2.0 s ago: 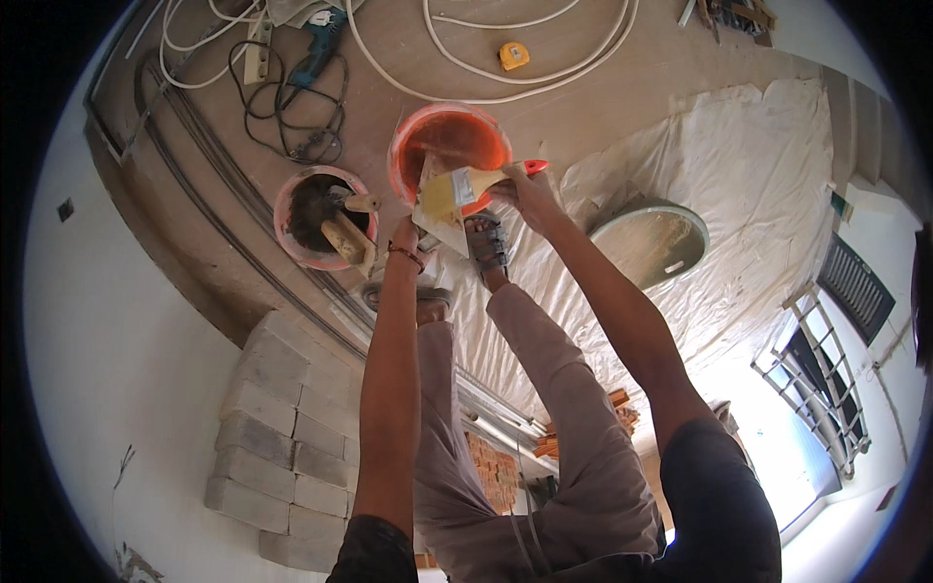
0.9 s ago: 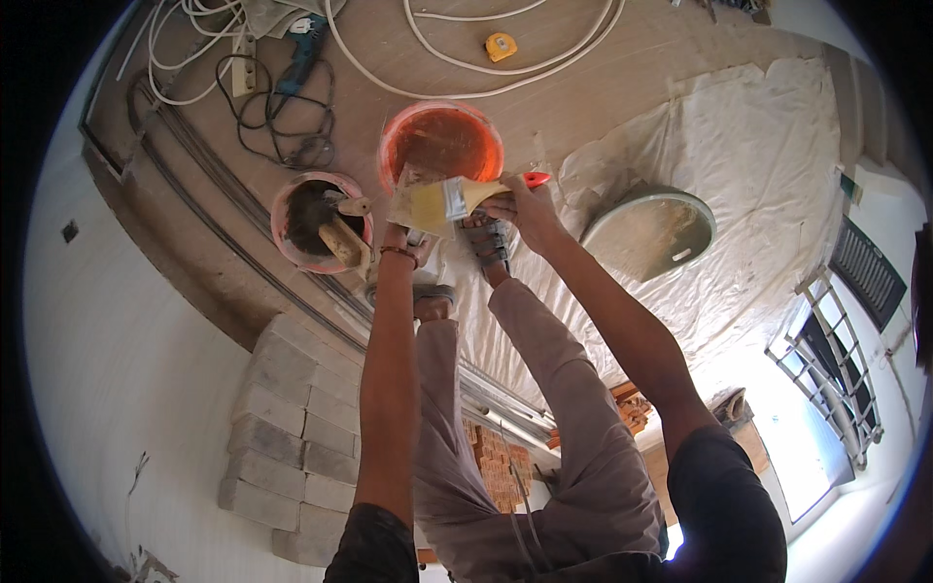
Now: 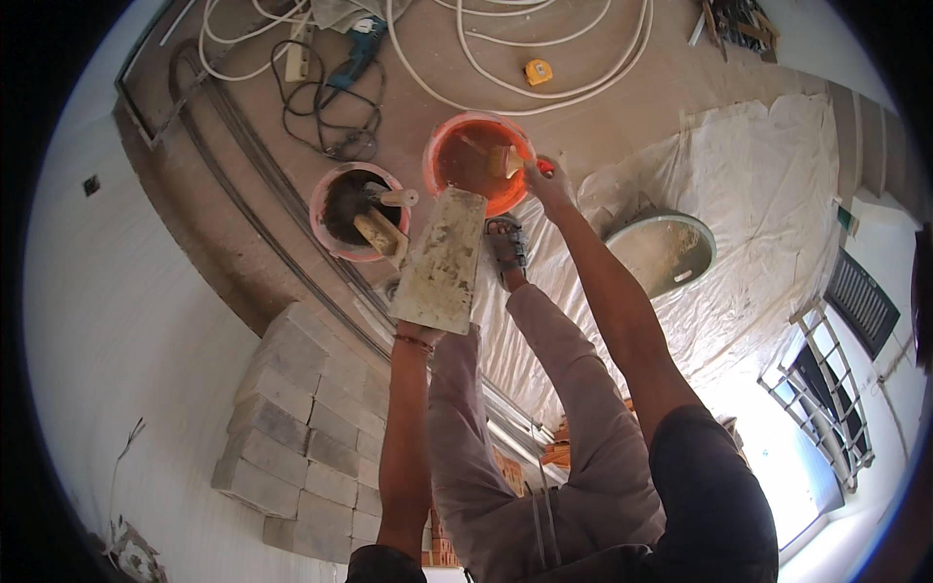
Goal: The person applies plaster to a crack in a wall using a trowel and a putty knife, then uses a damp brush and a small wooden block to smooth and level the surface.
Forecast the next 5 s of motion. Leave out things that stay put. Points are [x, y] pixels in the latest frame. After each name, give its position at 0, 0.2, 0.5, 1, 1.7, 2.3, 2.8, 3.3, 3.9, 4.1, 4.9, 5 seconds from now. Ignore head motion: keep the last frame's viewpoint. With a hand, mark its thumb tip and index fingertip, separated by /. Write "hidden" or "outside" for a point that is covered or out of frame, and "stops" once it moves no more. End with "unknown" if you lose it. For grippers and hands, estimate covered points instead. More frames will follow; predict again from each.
rectangular plastering trowel: [442, 259] [439, 271] [553, 349] [264, 38] hidden hidden hidden hidden hidden hidden hidden hidden
paintbrush with red-tipped handle: [513, 162] [500, 184] [500, 184] [500, 184] hidden hidden hidden hidden hidden hidden hidden hidden
left hand: [446, 282]/[456, 260] [414, 287]/[441, 265] [532, 353]/[548, 331] outside unknown
right hand: [538, 165]/[539, 166] [514, 224]/[516, 222] [547, 367]/[512, 358] [260, 200]/[264, 165] unknown

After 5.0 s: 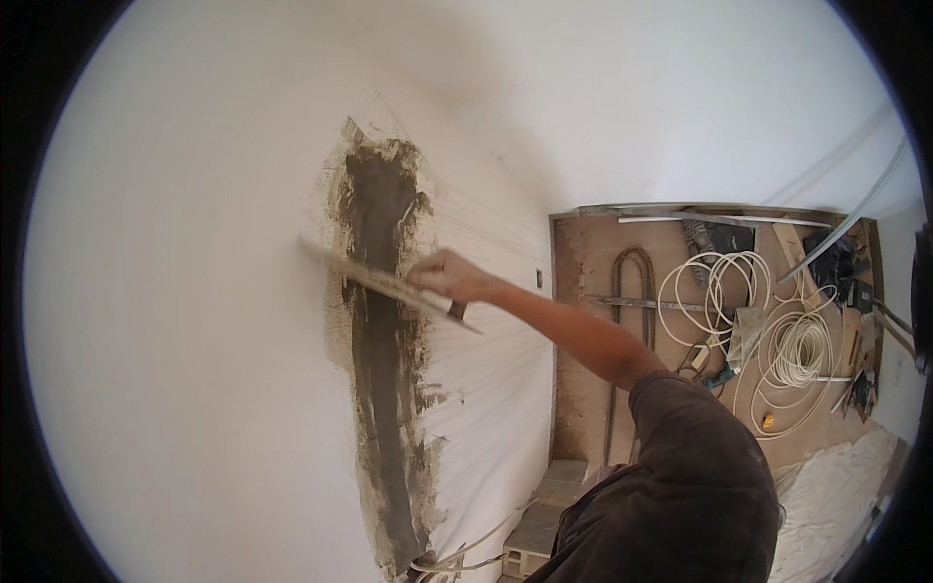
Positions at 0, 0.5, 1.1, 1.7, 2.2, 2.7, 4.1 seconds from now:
rectangular plastering trowel: [391, 286] [401, 161] [424, 234] [400, 209] [394, 440] [404, 247] [470, 359]
right hand: [413, 270]/[408, 270] [414, 164]/[413, 170] [440, 248]/[433, 265] [418, 212]/[417, 214] [424, 424]/[417, 414] [414, 243]/[416, 248] [480, 359]/[475, 359]

